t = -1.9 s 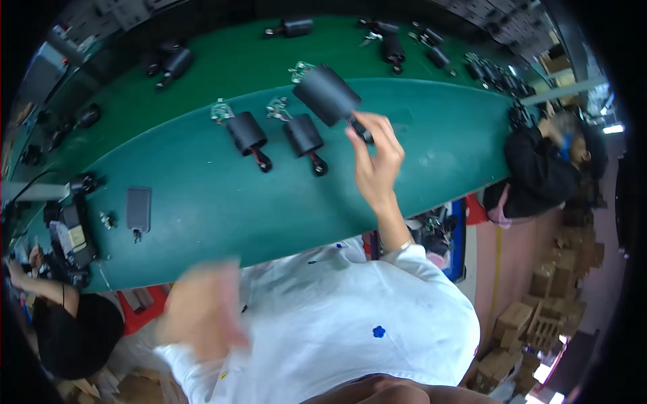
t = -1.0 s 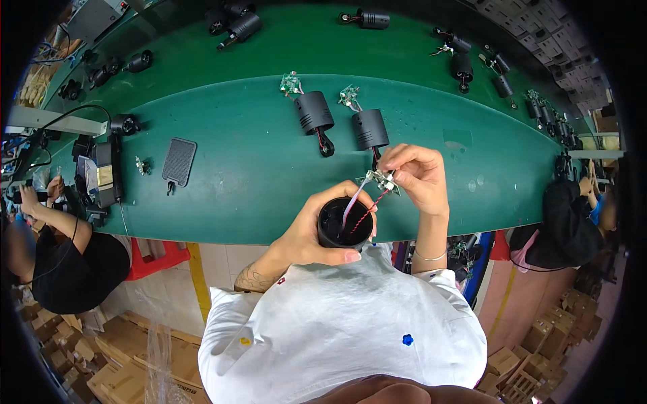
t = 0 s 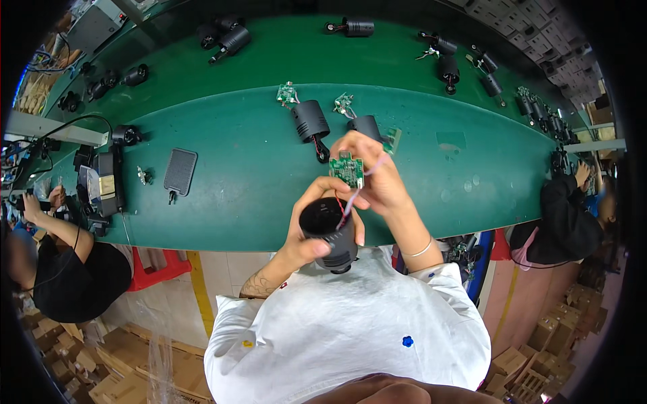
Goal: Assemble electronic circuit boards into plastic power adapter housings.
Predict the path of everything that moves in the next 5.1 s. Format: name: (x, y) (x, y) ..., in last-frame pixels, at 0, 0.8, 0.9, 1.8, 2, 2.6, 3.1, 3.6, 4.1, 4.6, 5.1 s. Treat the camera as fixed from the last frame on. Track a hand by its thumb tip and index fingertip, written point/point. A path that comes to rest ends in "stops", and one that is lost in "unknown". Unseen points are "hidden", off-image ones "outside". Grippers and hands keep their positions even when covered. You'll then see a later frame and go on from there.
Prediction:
black cylindrical plastic housing: (328, 230) (338, 213) (338, 213) (336, 223) (338, 224) (333, 222) (333, 227) (332, 225) (339, 234) (341, 228) (336, 242)
green circuit board with wires: (347, 170) (356, 194) (355, 196) (335, 221) (337, 220) (334, 219) (332, 223) (336, 220) (343, 230) (346, 234) (331, 237)
left hand: (332, 254)/(344, 181) (366, 236)/(349, 187) (367, 234)/(349, 186) (358, 232)/(353, 197) (353, 230)/(348, 198) (351, 232)/(324, 157) (350, 239)/(326, 154) (354, 225)/(314, 164) (364, 227)/(317, 169) (361, 226)/(330, 181) (366, 235)/(348, 205)
right hand: (339, 156)/(342, 165) (362, 202)/(364, 204) (362, 204)/(362, 207) (348, 228)/(335, 236) (349, 228)/(335, 234) (337, 222)/(334, 202) (332, 239)/(324, 211) (331, 239)/(318, 206) (344, 247)/(328, 212) (352, 246)/(356, 236) (335, 244)/(342, 236)

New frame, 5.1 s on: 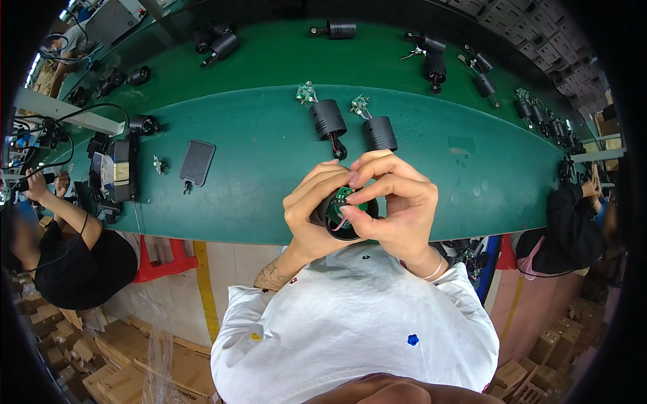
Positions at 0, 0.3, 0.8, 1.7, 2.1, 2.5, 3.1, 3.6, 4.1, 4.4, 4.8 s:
black cylindrical plastic housing: (344, 214) (341, 208) (338, 203) (332, 196) (331, 197) (338, 194) (334, 201) (330, 209) (319, 202) (316, 200) (321, 204)
green circuit board with wires: (341, 205) (338, 199) (335, 196) (332, 194) (334, 191) (340, 187) (335, 190) (326, 201) (315, 198) (318, 193) (321, 197)
left hand: (372, 210)/(357, 176) (370, 205)/(350, 171) (366, 204)/(349, 168) (349, 185)/(331, 164) (345, 186)/(333, 167) (357, 204)/(350, 166) (337, 209)/(337, 168) (330, 216)/(337, 178) (314, 207)/(324, 170) (314, 194)/(318, 166) (321, 199)/(322, 173)
right hand: (343, 214)/(351, 203) (345, 205)/(347, 201) (335, 209)/(339, 202) (323, 205)/(334, 182) (322, 207)/(345, 150) (329, 197)/(347, 147) (328, 200)/(332, 155) (324, 204)/(324, 160) (318, 219)/(313, 159) (317, 214)/(311, 159) (316, 217)/(310, 167)

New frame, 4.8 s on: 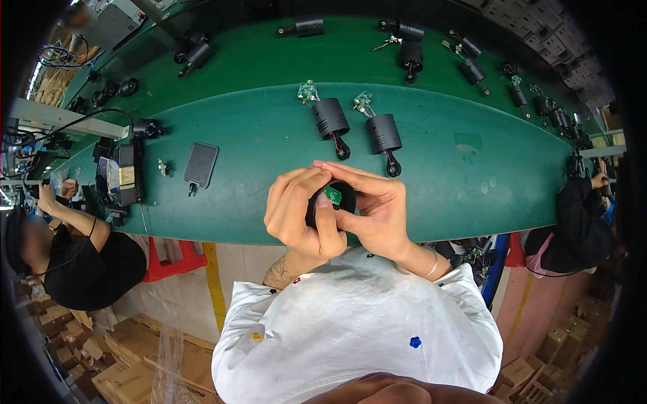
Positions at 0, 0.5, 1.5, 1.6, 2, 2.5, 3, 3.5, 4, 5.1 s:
green circuit board with wires: (331, 198) (333, 207) (337, 208) (337, 208) (331, 207) (331, 214) (336, 214) (329, 207) (336, 212) (340, 215)
left hand: (330, 201)/(330, 174) (290, 208)/(282, 142) (322, 204)/(281, 146) (319, 207)/(275, 156) (316, 212)/(272, 171) (299, 207)/(288, 140) (311, 207)/(308, 143) (318, 206)/(278, 156) (347, 206)/(309, 166) (319, 212)/(298, 149)
right hand: (326, 218)/(318, 169) (334, 217)/(322, 177) (329, 228)/(319, 179) (332, 230)/(316, 183) (322, 230)/(306, 189) (338, 233)/(315, 184) (333, 236)/(321, 195) (347, 213)/(326, 156) (341, 197)/(309, 161) (349, 205)/(322, 173)

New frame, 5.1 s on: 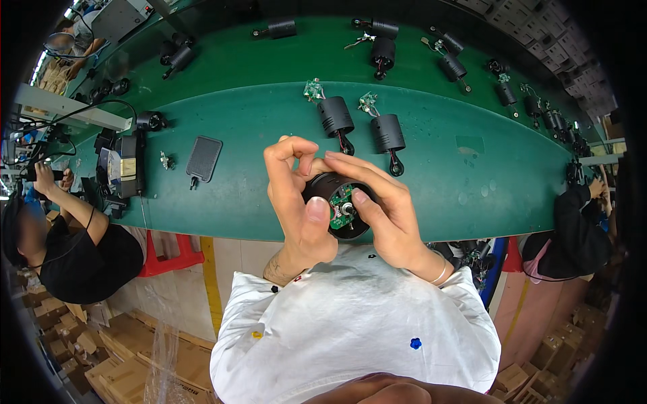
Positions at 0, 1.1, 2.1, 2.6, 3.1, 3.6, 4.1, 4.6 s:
black cylindrical plastic housing: (337, 206) (340, 214) (335, 194) (354, 197) (351, 206) (348, 214) (336, 205) (361, 210)
green circuit board with wires: (344, 208) (340, 211) (336, 195) (352, 196) (352, 209) (352, 217) (404, 172) (380, 176)
left hand: (325, 202)/(305, 141) (311, 185)/(297, 142) (292, 170)/(287, 129) (385, 215)/(363, 156) (364, 217)/(357, 178) (367, 230)/(356, 186) (362, 222)/(338, 175) (384, 232)/(367, 180)
right hand: (353, 199)/(328, 166) (334, 232)/(320, 207) (348, 207)/(346, 163) (358, 202)/(358, 198) (360, 208)/(361, 199) (359, 215)/(364, 205) (398, 183)/(414, 174) (377, 183)/(393, 174)

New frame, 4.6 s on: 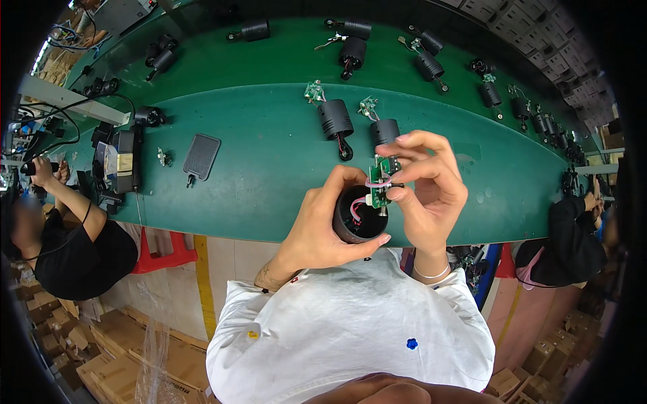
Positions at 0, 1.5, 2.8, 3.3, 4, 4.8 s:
black cylindrical plastic housing: (359, 215) (348, 205) (349, 254) (352, 232) (344, 210) (338, 211)
green circuit board with wires: (381, 183) (352, 190) (401, 202) (386, 176) (367, 205) (392, 217)
left hand: (382, 237)/(367, 185) (366, 221)/(342, 162) (362, 290)/(389, 241) (369, 255)/(381, 205) (370, 218)/(362, 171) (358, 211)/(357, 174)
right hand: (378, 190)/(393, 181) (358, 205)/(368, 194) (410, 198)/(405, 189) (388, 190)/(387, 169) (374, 218)/(373, 213) (397, 235)/(392, 226)

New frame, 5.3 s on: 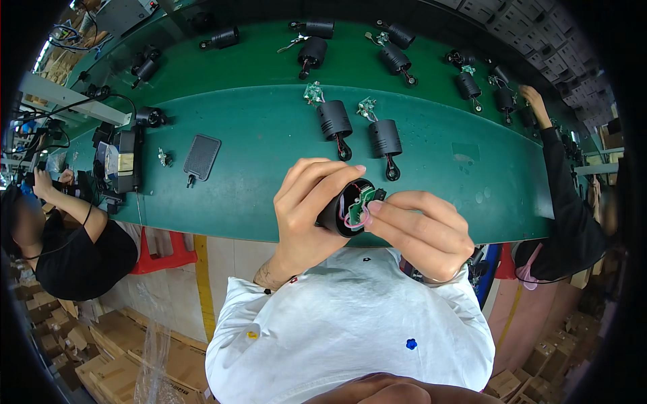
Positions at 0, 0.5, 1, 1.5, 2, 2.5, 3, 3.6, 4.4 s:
black cylindrical plastic housing: (345, 207) (346, 209) (347, 211) (343, 208) (340, 206) (340, 211) (331, 199) (335, 209) (333, 239)
green circuit board with wires: (364, 206) (361, 212) (356, 203) (348, 201) (344, 199) (340, 208) (367, 212) (408, 177) (409, 220)
right hand: (375, 226)/(369, 217) (371, 227)/(365, 222) (358, 225)/(351, 219) (360, 225)/(353, 219) (351, 218)/(345, 215) (349, 218)/(346, 211) (376, 221)/(374, 210) (408, 184)/(414, 176) (421, 213)/(447, 206)

